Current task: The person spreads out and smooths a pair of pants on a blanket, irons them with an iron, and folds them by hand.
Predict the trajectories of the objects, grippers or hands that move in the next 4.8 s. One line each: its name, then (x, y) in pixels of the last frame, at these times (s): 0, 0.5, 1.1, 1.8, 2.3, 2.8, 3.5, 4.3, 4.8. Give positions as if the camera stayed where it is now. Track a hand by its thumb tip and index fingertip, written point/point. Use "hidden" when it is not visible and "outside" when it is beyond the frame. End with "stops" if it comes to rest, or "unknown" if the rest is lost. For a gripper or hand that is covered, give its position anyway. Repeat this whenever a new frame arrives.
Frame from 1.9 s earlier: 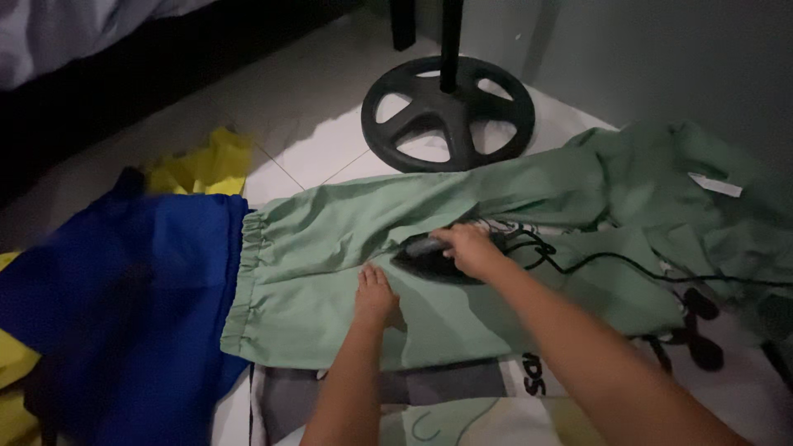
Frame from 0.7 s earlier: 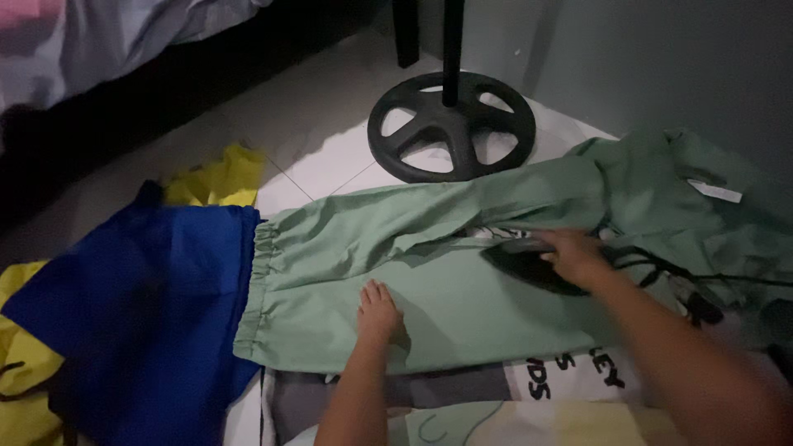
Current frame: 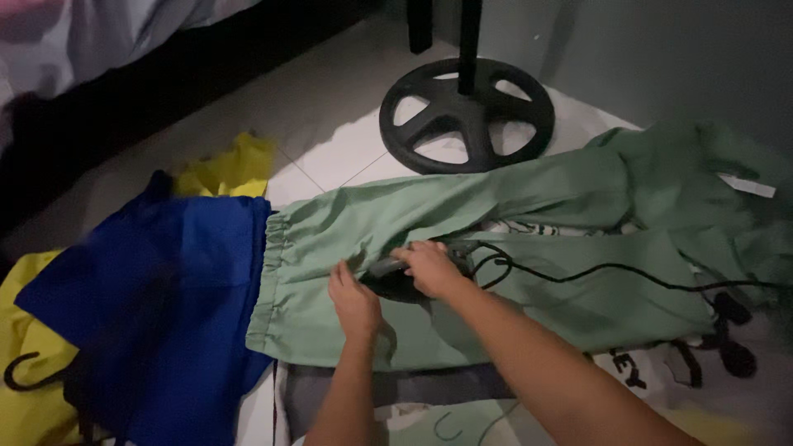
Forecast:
black corded iron: (409, 275) (417, 269) (519, 259) (371, 302) (365, 317) (377, 324) (513, 290) (393, 306) (411, 290)
left hand: (357, 284)/(342, 262) (363, 301)/(351, 280) (400, 317)/(376, 287) (315, 297)/(309, 281) (303, 303)/(296, 285) (319, 307)/(315, 288) (336, 313)/(322, 298) (380, 311)/(367, 277) (382, 292)/(383, 265)
right hand: (412, 272)/(395, 253) (420, 269)/(402, 248) (523, 253)/(512, 229) (374, 299)/(359, 277) (358, 315)/(348, 297) (369, 320)/(355, 296) (512, 282)/(504, 260) (387, 301)/(382, 286) (401, 279)/(398, 274)

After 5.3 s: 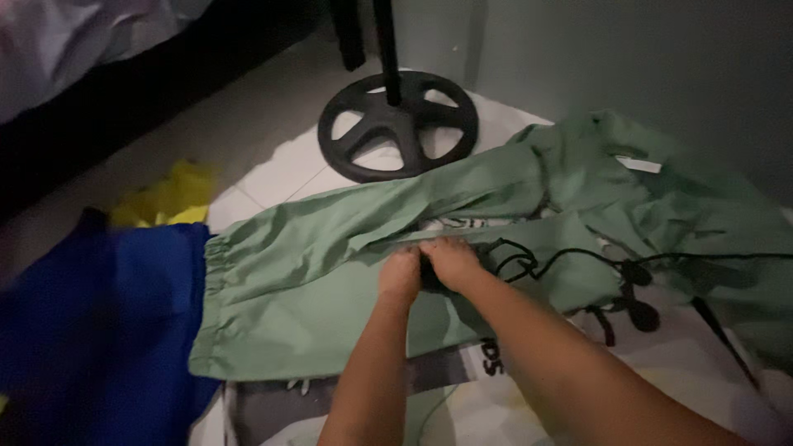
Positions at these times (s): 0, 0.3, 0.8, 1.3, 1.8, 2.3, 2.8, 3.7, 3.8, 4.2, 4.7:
black corded iron: (442, 266) (478, 253) (546, 239) (546, 235) (507, 234) (440, 237) (408, 242) (452, 238) (468, 237) (525, 235) (558, 236)
left hand: (411, 266)/(413, 253) (455, 254)/(456, 241) (456, 260)/(448, 240) (424, 260)/(414, 240) (418, 260)/(408, 238) (375, 263)/(370, 252) (365, 245)/(363, 221) (427, 241)/(425, 217) (439, 245)/(437, 218) (446, 266)/(437, 242) (428, 270)/(414, 248)
right hand: (435, 257)/(431, 252) (476, 240)/(470, 235) (556, 231)/(550, 218) (559, 229)/(547, 212) (519, 228)/(507, 212) (447, 230)/(436, 215) (401, 235)/(396, 226) (451, 225)/(448, 219) (462, 222)/(461, 219) (530, 221)/(523, 213) (573, 224)/(560, 213)

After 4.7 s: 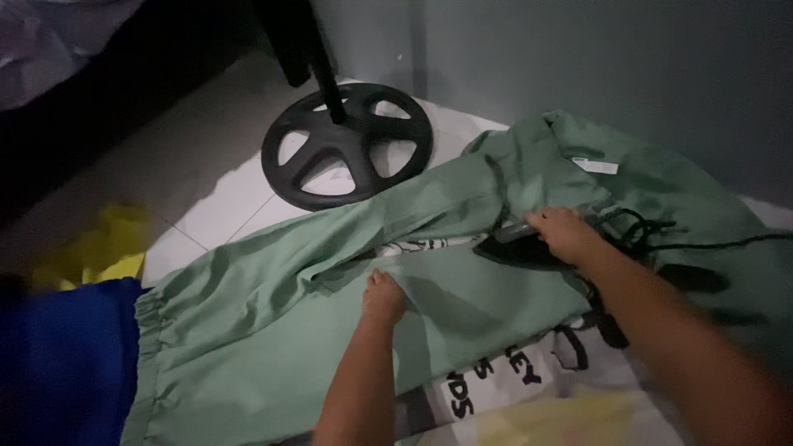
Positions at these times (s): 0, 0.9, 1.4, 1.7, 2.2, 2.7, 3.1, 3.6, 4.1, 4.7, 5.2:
black corded iron: (530, 245) (465, 249) (412, 257) (378, 265) (363, 270) (418, 259) (485, 250) (548, 212) (581, 204) (513, 273) (560, 263)
left hand: (396, 294)/(380, 270) (380, 290)/(365, 263) (341, 288)/(332, 275) (324, 281)/(315, 266) (325, 291)/(313, 269) (339, 294)/(326, 270) (369, 312)/(353, 280) (406, 285)/(395, 264) (477, 263)/(471, 226) (490, 278)/(481, 238) (517, 291)/(521, 255)
right hand: (544, 231)/(530, 220) (477, 239)/(459, 223) (415, 247)/(404, 231) (377, 251)/(371, 245) (361, 259)/(353, 250) (416, 243)/(414, 237) (490, 231)/(481, 222) (559, 200)/(537, 191) (597, 189)/(582, 182) (501, 263)/(498, 258) (555, 253)/(548, 247)

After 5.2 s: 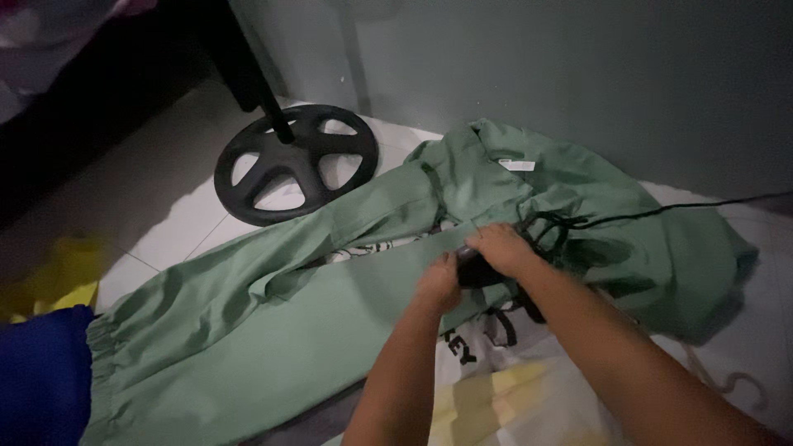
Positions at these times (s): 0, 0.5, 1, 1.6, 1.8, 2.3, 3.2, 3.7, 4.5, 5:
black corded iron: (486, 260) (477, 258) (463, 240) (444, 248) (435, 248) (475, 243) (421, 256) (434, 255) (475, 251) (423, 275)
left hand: (451, 290)/(452, 256) (429, 293)/(424, 266) (426, 306)/(392, 277) (421, 304)/(385, 275) (419, 302)/(385, 275) (446, 277)/(439, 234) (409, 278)/(394, 238) (423, 270)/(409, 236) (449, 258)/(447, 244) (398, 281)/(400, 268)
right hand: (480, 251)/(475, 247) (486, 245)/(475, 237) (478, 229)/(473, 222) (453, 232)/(450, 230) (447, 236)/(436, 224) (478, 229)/(477, 226) (423, 249)/(416, 237) (439, 247)/(425, 234) (479, 245)/(464, 231) (427, 263)/(412, 251)

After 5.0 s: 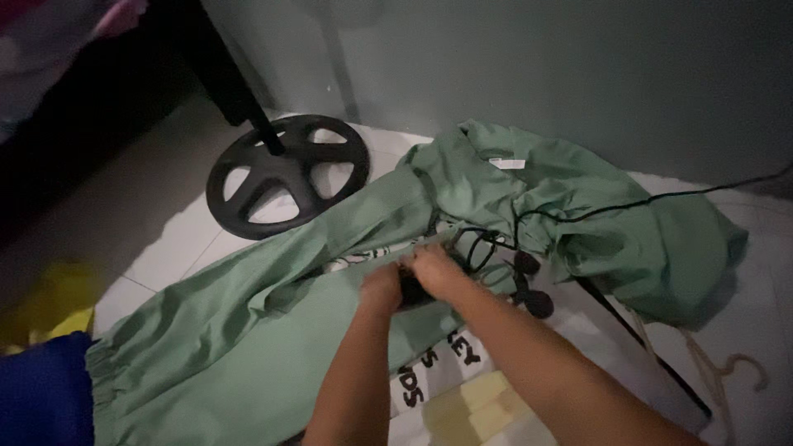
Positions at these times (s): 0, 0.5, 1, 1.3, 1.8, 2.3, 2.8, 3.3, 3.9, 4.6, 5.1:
black corded iron: (416, 281) (411, 293) (435, 283) (422, 301) (390, 308) (390, 308) (390, 308) (390, 308) (390, 308) (417, 302) (435, 278)
light green pants: (290, 327) (290, 327) (290, 327) (290, 327) (290, 327) (284, 316) (289, 316) (286, 311) (286, 308) (286, 316) (286, 328)
left hand: (392, 288)/(394, 275) (387, 293)/(389, 282) (410, 297)/(405, 283) (394, 302)/(389, 292) (459, 247)/(455, 235) (472, 252)/(474, 246) (478, 237)/(471, 229) (465, 240)/(457, 233) (466, 246)/(463, 237) (464, 227)/(467, 220) (461, 240)/(463, 233)
right hand: (420, 269)/(404, 258) (411, 275)/(397, 268) (461, 293)/(454, 278) (465, 299)/(466, 295) (483, 273)/(487, 271) (478, 275)/(487, 270) (471, 281)/(481, 273) (481, 303)/(502, 294) (494, 306)/(505, 300) (410, 294)/(408, 280) (430, 279)/(428, 269)

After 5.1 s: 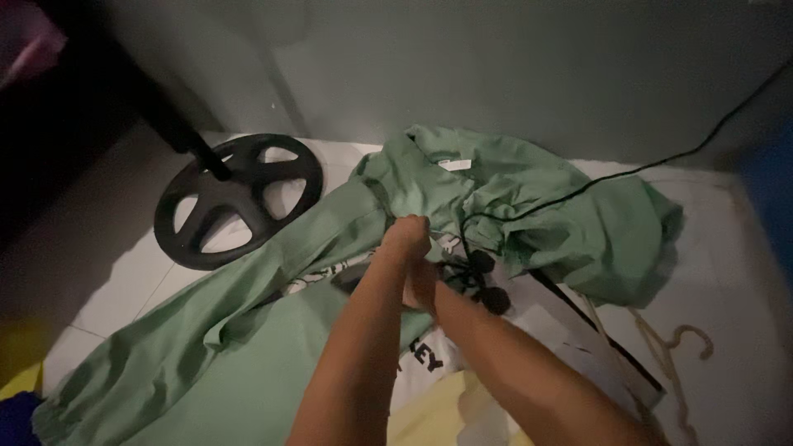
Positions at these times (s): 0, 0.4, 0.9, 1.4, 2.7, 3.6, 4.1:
black corded iron: (394, 280) (484, 257) (483, 274) (460, 288) (467, 289) (458, 271) (462, 286)
left hand: (418, 239)/(420, 232) (446, 235)/(446, 227) (440, 230)/(445, 209) (404, 258)/(399, 245) (447, 269)/(446, 252) (432, 275)/(422, 237) (414, 309)/(404, 266)
right hand: (391, 281)/(389, 271) (469, 239)/(470, 232) (488, 256)/(483, 235) (455, 273)/(465, 260) (455, 267)/(458, 251) (442, 253)/(450, 241) (449, 265)/(462, 250)

